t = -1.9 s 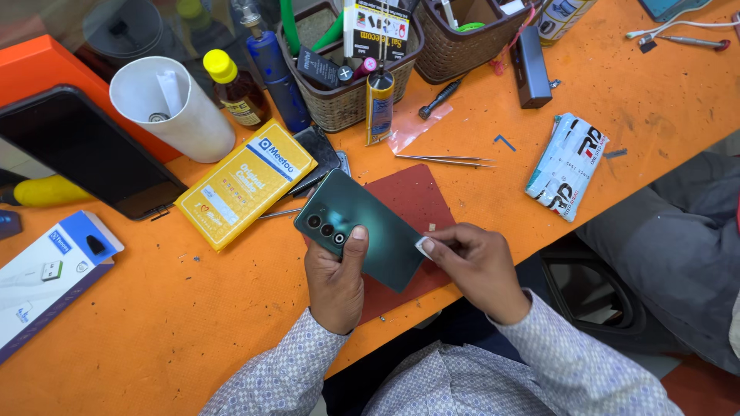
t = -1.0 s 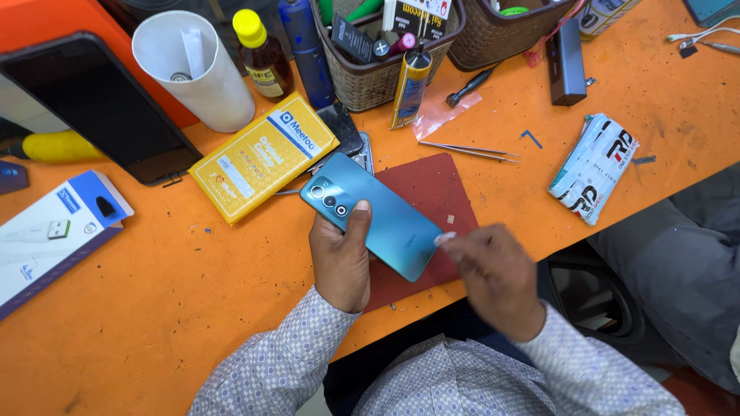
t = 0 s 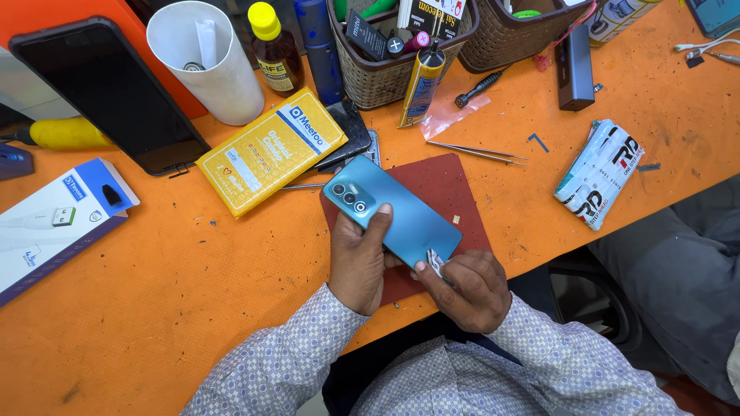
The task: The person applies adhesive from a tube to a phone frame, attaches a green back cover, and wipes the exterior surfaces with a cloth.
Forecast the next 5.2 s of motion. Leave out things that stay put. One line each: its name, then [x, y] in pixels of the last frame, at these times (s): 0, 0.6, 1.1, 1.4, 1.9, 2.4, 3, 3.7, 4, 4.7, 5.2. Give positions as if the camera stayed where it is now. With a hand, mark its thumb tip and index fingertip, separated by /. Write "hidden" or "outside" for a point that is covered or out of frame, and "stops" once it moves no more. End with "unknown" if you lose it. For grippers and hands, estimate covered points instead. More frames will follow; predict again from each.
green smartphone body: [392, 215] [390, 213] [388, 218] [396, 218] [391, 216] [390, 213] [388, 213] [396, 211] [437, 239] [398, 239] [397, 264]
phone screen with printed film: hidden hidden hidden hidden hidden hidden hidden hidden [432, 241] [410, 252] [399, 258]
small white cloth: [436, 262] [416, 279] [343, 188] [367, 210] [399, 256] [422, 238] [440, 242] [546, 88] stops
left hand: [387, 208]/[381, 199] [395, 211]/[389, 200] [400, 223]/[390, 209] [400, 223]/[395, 213] [391, 209]/[390, 204] [391, 209]/[390, 200] [389, 208]/[388, 203] [403, 225]/[393, 205] [425, 262]/[428, 207] [422, 294]/[395, 189] [417, 289]/[392, 222]
right hand: [418, 274]/[417, 263] [427, 289]/[415, 273] [367, 208]/[350, 189] [391, 217]/[380, 201] [417, 270]/[401, 258] [441, 250]/[424, 235] [448, 252]/[445, 237] [473, 238]/[497, 185] [417, 285]/[468, 183] [418, 299]/[396, 180] [451, 242]/[440, 230]

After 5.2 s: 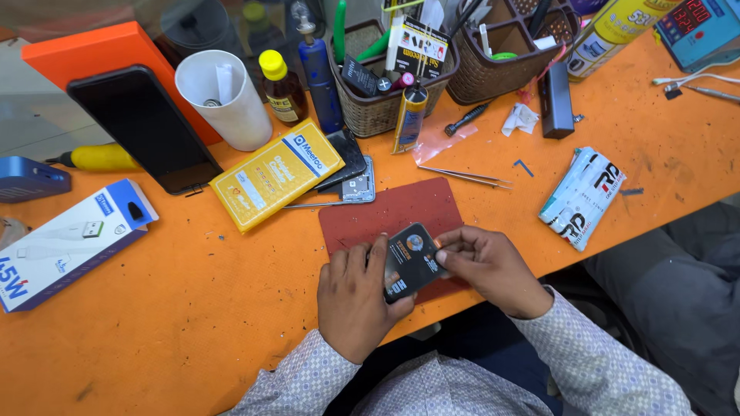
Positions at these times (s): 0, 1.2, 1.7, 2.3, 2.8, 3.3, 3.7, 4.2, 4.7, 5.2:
phone screen with printed film: [391, 270] [390, 255] [390, 239] [389, 239] [389, 240] [390, 238] [386, 238] [382, 239] stops
small white cloth: [520, 119] [520, 119] [520, 119] [520, 119] [520, 119] [520, 119] [520, 119] [526, 136] [471, 243] [451, 305]
yellow and blue adhesive tube: [409, 119] [409, 119] [409, 119] [455, 130] [473, 177] [481, 196] [567, 232] [579, 262] [510, 276] [538, 313]
left hand: [408, 300]/[383, 236] [413, 278]/[376, 224] [421, 259]/[383, 212] [420, 259]/[384, 203] [416, 261]/[386, 209] [418, 261]/[385, 209] [462, 187]/[458, 173] [501, 143]/[490, 143] [455, 252]/[454, 241] [450, 299]/[449, 296]
right hand: [440, 256]/[431, 245] [452, 244]/[453, 236] [444, 170]/[450, 151] [448, 135]/[447, 127] [478, 172]/[460, 172] [479, 206]/[480, 190] [564, 242]/[553, 215] [576, 282]/[565, 256] [514, 292]/[502, 270] [544, 318]/[572, 303]

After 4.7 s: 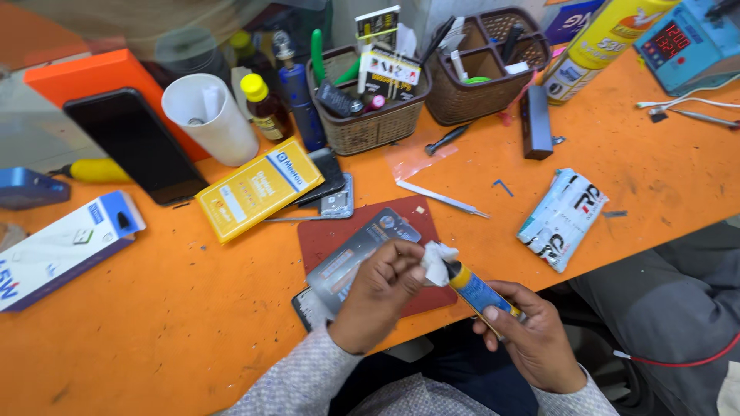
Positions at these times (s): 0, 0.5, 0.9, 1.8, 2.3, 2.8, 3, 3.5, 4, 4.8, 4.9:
small white cloth: [437, 262] [419, 323] [331, 297] [228, 197] stops
yellow and blue adhesive tube: [486, 296] [517, 332] [422, 300] [341, 285] [339, 288] [340, 290] [341, 291] [343, 294] [346, 297] [351, 302] [351, 303]
left hand: [425, 271]/[426, 260] [420, 317]/[421, 314] [332, 294]/[335, 294] [221, 190]/[236, 207] stops
right hand: [493, 312]/[483, 290] [522, 340]/[550, 324] [434, 304]/[483, 279] [354, 291]/[375, 251] [352, 292]/[370, 254] [353, 293]/[372, 256] [354, 294]/[372, 257] [357, 296]/[374, 259] [360, 299]/[377, 263] stops

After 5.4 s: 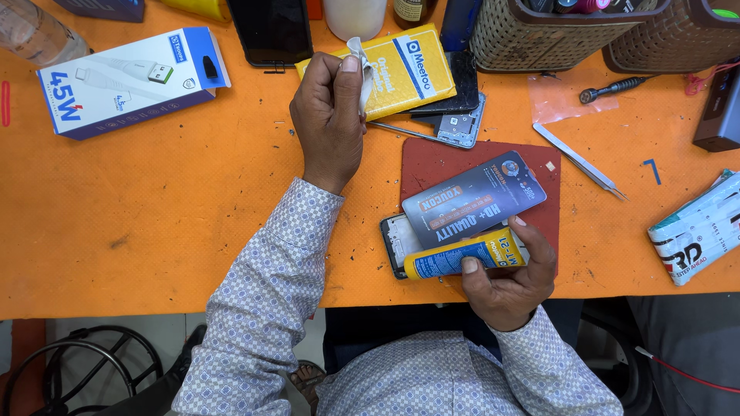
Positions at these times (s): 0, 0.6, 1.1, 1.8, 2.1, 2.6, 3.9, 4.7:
yellow and blue adhesive tube: [464, 254] [470, 234] [458, 237] [459, 239] [469, 236] [445, 231] [459, 231] [484, 225]
left hand: [350, 61]/[354, 90] [353, 58]/[357, 86] [353, 60]/[358, 86] [349, 60]/[356, 86] [350, 60]/[356, 85] [366, 65]/[356, 91] stops
right hand: [471, 257]/[513, 222] [481, 238]/[532, 203] [465, 241]/[508, 206] [466, 243]/[507, 209] [475, 237]/[520, 202] [448, 240]/[480, 198] [461, 235]/[493, 196] [484, 229]/[523, 191]

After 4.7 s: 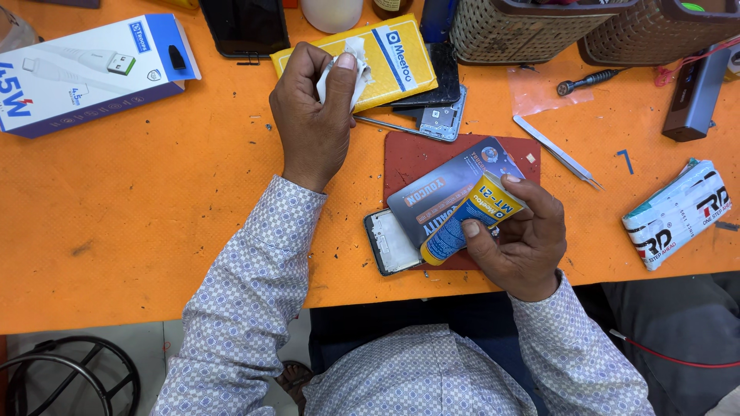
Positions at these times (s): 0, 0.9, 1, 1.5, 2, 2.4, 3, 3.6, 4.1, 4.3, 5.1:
small white cloth: [348, 70] [351, 72] [351, 73] [350, 74] [350, 74] [350, 76] [349, 77] [345, 79] [345, 79] [345, 78] [392, 137]
yellow and blue adhesive tube: [471, 220] [498, 217] [501, 216] [521, 212] [536, 211] [546, 209] [563, 206] [576, 204] [585, 202] [586, 201] [586, 192]
left hand: [347, 56]/[339, 83] [348, 57]/[338, 85] [348, 57]/[339, 85] [347, 55]/[337, 85] [348, 55]/[338, 85] [349, 57]/[338, 86] [348, 57]/[338, 85] [344, 58]/[336, 85] [344, 58]/[336, 85] [344, 58]/[335, 84] [406, 136]/[402, 123]
right hand: [471, 223]/[509, 185] [497, 219]/[545, 181] [500, 219]/[548, 182] [521, 215]/[574, 179] [536, 213]/[593, 179] [547, 211]/[605, 178] [562, 206]/[623, 175] [578, 204]/[641, 175] [588, 203]/[651, 178] [589, 202]/[654, 177] [591, 194]/[655, 174]

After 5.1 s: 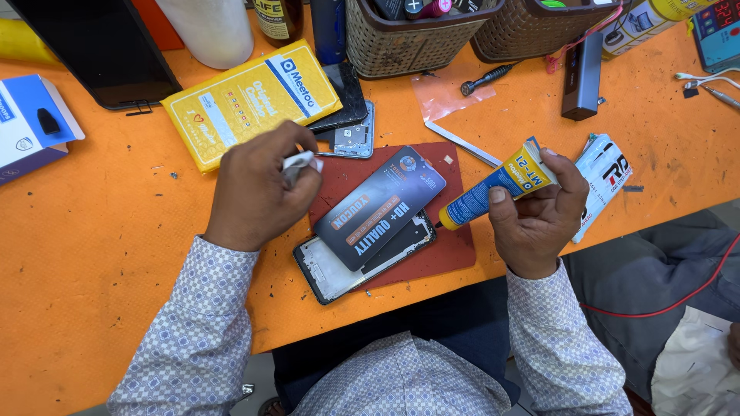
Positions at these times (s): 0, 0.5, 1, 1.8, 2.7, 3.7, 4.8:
phone screen with printed film: [379, 208] [379, 208] [384, 197] [399, 241] stops
small white cloth: [299, 166] [318, 198] [285, 187] [285, 187] [285, 187] [298, 195] [304, 194]
yellow and blue adhesive tube: [494, 186] [508, 179] [550, 187] [507, 156] [490, 164] [482, 158] [469, 163]
left hand: [314, 163]/[306, 152] [303, 159]/[297, 149] [397, 235]/[374, 188] [385, 279]/[396, 224] [404, 241]/[375, 203] [301, 209]/[285, 169] [290, 186]/[289, 174]
right hand: [499, 187]/[546, 161] [517, 177]/[566, 148] [573, 179]/[586, 159] [517, 160]/[568, 134] [496, 167]/[548, 142] [487, 163]/[540, 137] [474, 167]/[528, 141]

